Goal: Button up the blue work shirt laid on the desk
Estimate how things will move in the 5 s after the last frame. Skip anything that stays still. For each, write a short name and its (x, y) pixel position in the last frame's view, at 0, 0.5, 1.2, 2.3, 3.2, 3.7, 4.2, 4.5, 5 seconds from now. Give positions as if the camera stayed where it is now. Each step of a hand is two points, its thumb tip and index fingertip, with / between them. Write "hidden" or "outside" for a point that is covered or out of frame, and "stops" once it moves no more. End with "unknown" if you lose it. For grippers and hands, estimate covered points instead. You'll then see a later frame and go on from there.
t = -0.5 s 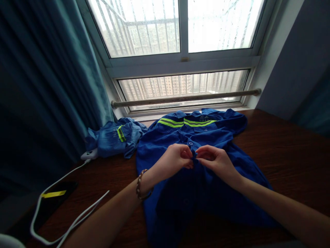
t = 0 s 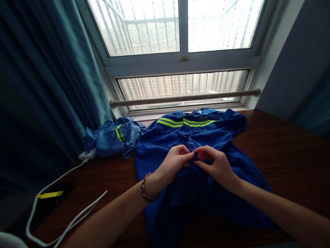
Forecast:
dark blue work shirt with neon stripes: (195, 165) (194, 165) (194, 163) (194, 158) (198, 159) (197, 160) (198, 160) (199, 161) (199, 163)
left hand: (197, 154)/(190, 156) (196, 153)/(189, 153) (194, 151)/(189, 152) (185, 146)/(180, 143) (197, 173)/(194, 176) (188, 177)/(192, 175) (194, 180)/(192, 171) (198, 164)/(196, 159) (199, 162)/(196, 157)
right hand: (196, 162)/(195, 154) (194, 161)/(195, 154) (195, 157)/(195, 155) (194, 185)/(193, 175) (217, 164)/(209, 161) (204, 156)/(202, 158) unknown

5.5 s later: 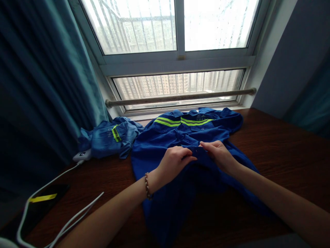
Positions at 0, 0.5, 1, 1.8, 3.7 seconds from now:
dark blue work shirt with neon stripes: (197, 161) (197, 163) (197, 162) (198, 164) (201, 182)
left hand: (196, 159)/(193, 158) (195, 158)/(193, 154) (192, 159)/(189, 161) (193, 165)/(190, 170) (155, 225)/(158, 193)
right hand: (202, 143)/(200, 154) (197, 154)/(195, 155) (196, 156)/(193, 154) (195, 155)/(198, 160) (242, 207)/(235, 177)

